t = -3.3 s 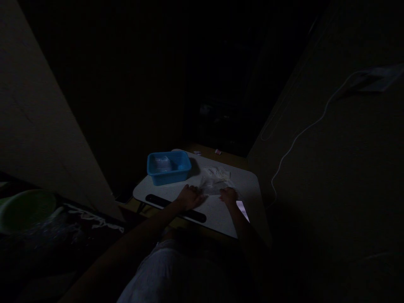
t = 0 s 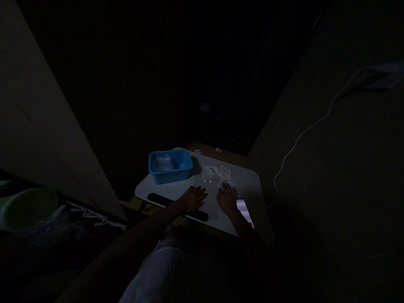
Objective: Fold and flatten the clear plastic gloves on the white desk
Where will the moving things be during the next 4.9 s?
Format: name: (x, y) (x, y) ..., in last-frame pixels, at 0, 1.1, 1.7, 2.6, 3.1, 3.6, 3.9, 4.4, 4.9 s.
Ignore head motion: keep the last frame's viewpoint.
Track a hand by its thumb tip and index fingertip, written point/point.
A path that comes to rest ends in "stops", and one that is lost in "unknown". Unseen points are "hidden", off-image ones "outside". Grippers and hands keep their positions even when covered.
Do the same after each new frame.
right hand: (219, 194)/(218, 190) (211, 189)/(206, 184) (210, 181)/(206, 175) (211, 187)/(206, 180) (210, 180)/(206, 175) (211, 189)/(205, 185) (210, 187)/(205, 183) (210, 182)/(206, 177) (213, 187)/(208, 183)

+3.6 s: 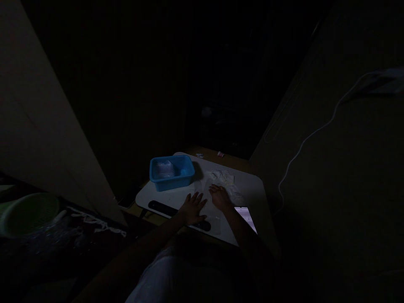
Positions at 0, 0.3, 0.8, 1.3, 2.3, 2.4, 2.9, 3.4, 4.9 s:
right hand: (213, 196)/(207, 191) (213, 193)/(207, 189) (213, 188)/(208, 183) (215, 193)/(210, 189) (213, 202)/(211, 192) (211, 203)/(212, 193) (210, 203)/(212, 194) (210, 203)/(212, 194) (225, 194)/(225, 196)

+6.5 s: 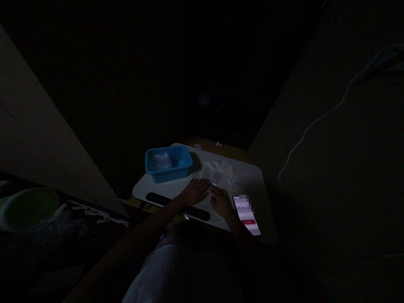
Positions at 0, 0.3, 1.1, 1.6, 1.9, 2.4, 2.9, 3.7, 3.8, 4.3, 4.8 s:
right hand: (213, 198)/(207, 190) (214, 197)/(209, 190) (218, 194)/(217, 188) (219, 198)/(216, 194) (221, 201)/(217, 198) (221, 199)/(217, 191) (217, 195)/(215, 188) (218, 196)/(214, 192) stops

